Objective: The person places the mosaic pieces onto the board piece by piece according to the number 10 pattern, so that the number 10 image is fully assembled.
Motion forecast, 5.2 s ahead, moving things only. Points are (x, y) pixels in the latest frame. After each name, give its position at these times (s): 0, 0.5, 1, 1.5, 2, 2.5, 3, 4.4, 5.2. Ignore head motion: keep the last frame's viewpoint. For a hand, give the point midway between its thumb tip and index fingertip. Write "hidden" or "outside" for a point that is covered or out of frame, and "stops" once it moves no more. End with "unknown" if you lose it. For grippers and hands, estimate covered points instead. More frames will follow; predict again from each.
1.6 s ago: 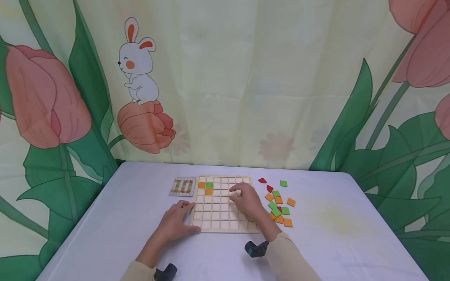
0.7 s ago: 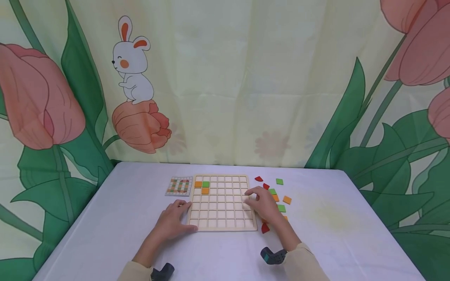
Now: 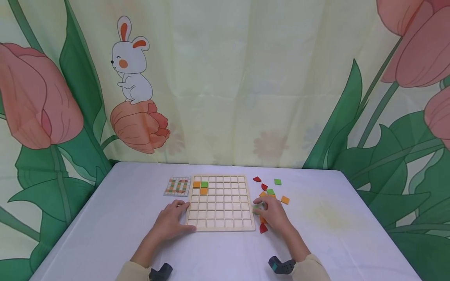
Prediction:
green square tile: (257, 209) (256, 209) (257, 209) (249, 206) (242, 204) (233, 203) (226, 202) (210, 200) (204, 199)
right hand: (255, 208) (257, 211) (257, 210) (250, 209) (244, 206) (235, 205) (228, 203) (211, 202) (206, 202)

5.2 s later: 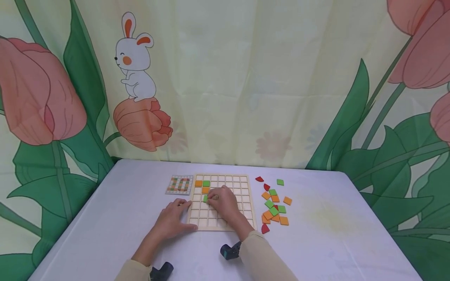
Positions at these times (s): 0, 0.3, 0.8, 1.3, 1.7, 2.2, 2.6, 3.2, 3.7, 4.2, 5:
orange square tile: (268, 215) (268, 215) (268, 215) (268, 215) (268, 215) (268, 215) (268, 215) (264, 214) (258, 213) (241, 210) (212, 205)
right hand: (208, 201) (206, 200) (207, 200) (214, 201) (230, 203) (256, 209) (267, 216) (265, 216) (258, 215) (242, 212) (214, 208)

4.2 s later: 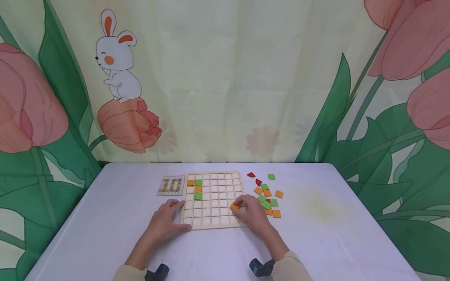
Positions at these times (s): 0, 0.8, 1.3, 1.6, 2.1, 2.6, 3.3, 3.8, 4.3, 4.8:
orange square tile: (234, 207) (206, 204) (197, 204) stops
right hand: (235, 209) (207, 206) (199, 208) (199, 207) (202, 205) (223, 203) (245, 207) (260, 206) (268, 207) (264, 206)

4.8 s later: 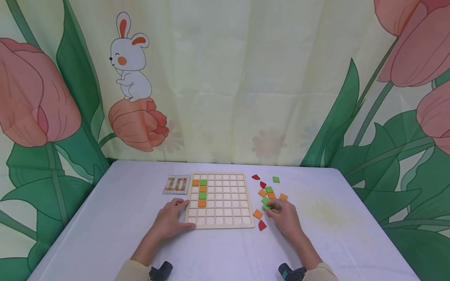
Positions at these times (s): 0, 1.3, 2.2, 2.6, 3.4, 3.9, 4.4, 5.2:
green square tile: (266, 207) (230, 207) (208, 211) (204, 212) stops
right hand: (268, 208) (232, 209) (210, 214) (205, 215) (204, 214) (219, 212) (242, 214) (258, 217)

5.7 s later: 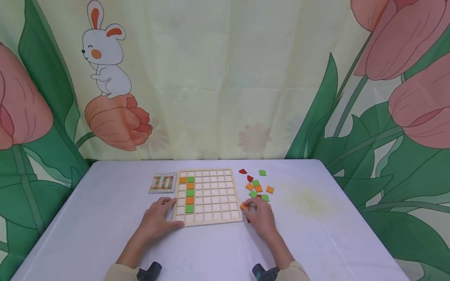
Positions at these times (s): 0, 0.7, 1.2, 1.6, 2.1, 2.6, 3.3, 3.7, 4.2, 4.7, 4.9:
orange square tile: (244, 206) (210, 205) (190, 207) (182, 210) stops
right hand: (246, 208) (211, 207) (191, 209) (183, 212) (183, 210) (204, 206) (239, 206) (251, 206) (261, 209) stops

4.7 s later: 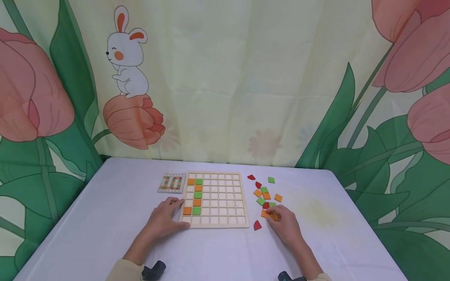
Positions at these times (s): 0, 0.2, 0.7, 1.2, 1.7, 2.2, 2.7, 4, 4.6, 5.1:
orange square tile: (265, 214) (264, 213) (255, 210) (236, 210) (220, 212) (211, 212) (205, 211) stops
right hand: (268, 215) (267, 215) (257, 212) (238, 211) (223, 213) (214, 214) (208, 213) (233, 209) (247, 207) (258, 206)

